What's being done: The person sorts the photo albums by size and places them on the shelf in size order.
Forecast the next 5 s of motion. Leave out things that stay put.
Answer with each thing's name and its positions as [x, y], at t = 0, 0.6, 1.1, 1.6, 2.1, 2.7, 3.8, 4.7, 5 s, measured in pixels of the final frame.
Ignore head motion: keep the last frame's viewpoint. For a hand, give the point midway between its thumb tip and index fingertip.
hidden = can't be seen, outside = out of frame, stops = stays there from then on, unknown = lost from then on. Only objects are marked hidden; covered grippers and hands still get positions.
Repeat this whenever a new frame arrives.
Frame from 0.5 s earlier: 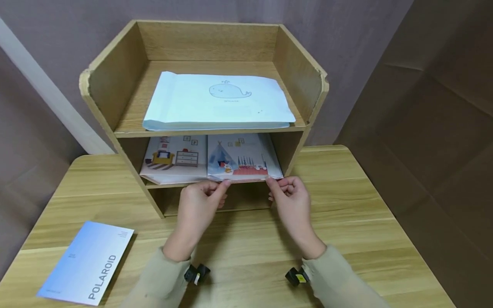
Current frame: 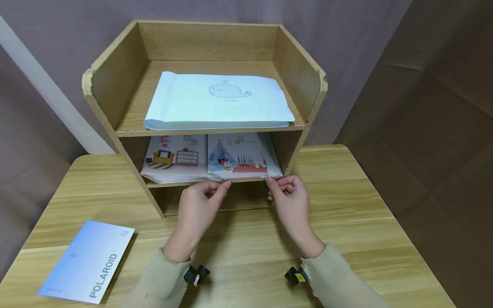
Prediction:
blue Polaroid photo album: [89, 261] [89, 261] [89, 261] [91, 261] [100, 263] [118, 266] [169, 260] [202, 239] [207, 233]
left hand: [237, 187] [222, 208] [169, 222] [109, 229] [116, 238] [127, 239] [163, 236] [192, 219] [198, 214]
right hand: [280, 181] [253, 203] [219, 221] [182, 230] [170, 237] [167, 243] [196, 233] [232, 232] [233, 235]

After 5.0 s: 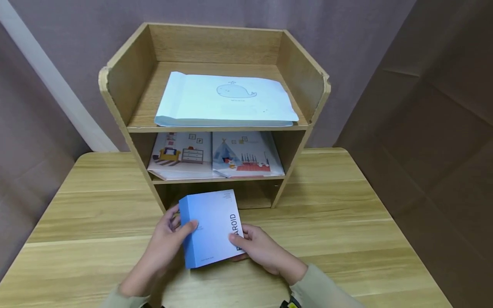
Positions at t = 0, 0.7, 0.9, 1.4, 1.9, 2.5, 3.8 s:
blue Polaroid photo album: [212, 228] [220, 214] [221, 213] [221, 213] [219, 212] [210, 205] [193, 194]
left hand: [201, 211] [211, 218] [213, 221] [213, 226] [209, 223] [202, 220] [185, 209]
right hand: [236, 233] [242, 222] [244, 220] [244, 219] [239, 229] [230, 226] [217, 213]

